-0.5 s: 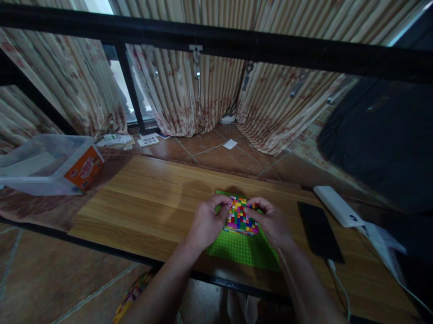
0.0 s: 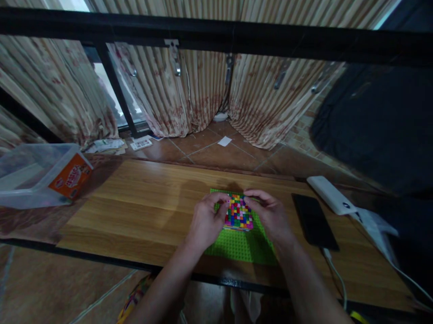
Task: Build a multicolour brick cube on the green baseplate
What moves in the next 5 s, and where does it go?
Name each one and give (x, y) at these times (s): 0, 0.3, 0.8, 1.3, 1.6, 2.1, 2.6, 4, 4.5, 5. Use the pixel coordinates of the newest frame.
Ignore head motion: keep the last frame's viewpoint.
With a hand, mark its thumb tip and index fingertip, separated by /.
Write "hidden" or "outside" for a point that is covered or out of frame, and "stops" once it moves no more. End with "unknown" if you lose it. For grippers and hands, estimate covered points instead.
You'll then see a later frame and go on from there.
multicolour brick cube with green baseplate: (238, 213) (238, 213) (238, 213) (238, 213) (238, 213) (238, 213) (236, 213) (242, 232) stops
left hand: (229, 204)/(233, 202) (233, 202)/(234, 204) (225, 200)/(229, 206) (221, 205)/(226, 204) (223, 206)/(227, 205) (221, 206)/(226, 203) (232, 197)/(232, 194) (240, 214)/(230, 212) (221, 195)/(228, 211) (217, 190)/(232, 199)
right hand: (244, 200)/(243, 197) (236, 206)/(230, 203) (240, 201)/(237, 201) (234, 204)/(233, 204) (234, 204)/(234, 202) (235, 203)/(238, 196) (248, 193)/(240, 192) (275, 207)/(243, 205) (267, 198)/(244, 201) (267, 196)/(241, 203)

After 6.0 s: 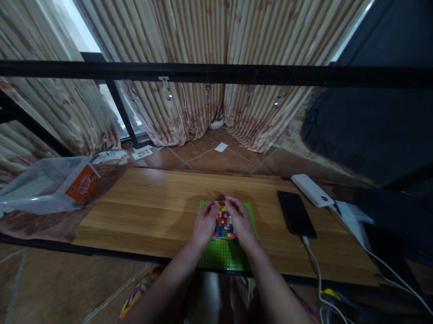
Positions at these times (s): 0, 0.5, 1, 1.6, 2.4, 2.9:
multicolour brick cube with green baseplate: (224, 223) (226, 222) (225, 224) (225, 225) (230, 216) (230, 216)
left hand: (218, 204)/(221, 204) (222, 210)/(223, 208) (214, 203)/(224, 206) (217, 205)/(225, 206) (213, 192)/(218, 193) (245, 230)/(243, 220)
right hand: (227, 202)/(225, 198) (224, 207)/(223, 200) (238, 202)/(232, 197) (235, 206)/(227, 201) (286, 220)/(320, 217) unknown

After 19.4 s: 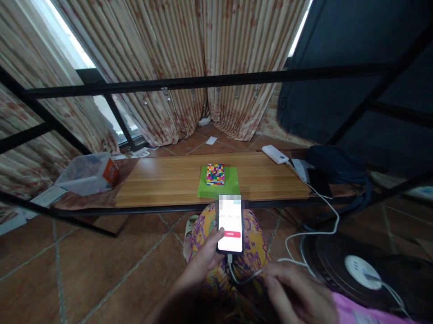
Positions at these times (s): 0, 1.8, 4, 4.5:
black smartphone with white charging cable: (230, 225) (231, 222) (256, 184) (256, 184)
left hand: (224, 228)/(234, 223) (215, 218)/(234, 216) unknown
right hand: (261, 286)/(254, 286) (230, 255)/(225, 257) (270, 234)/(267, 233) unknown

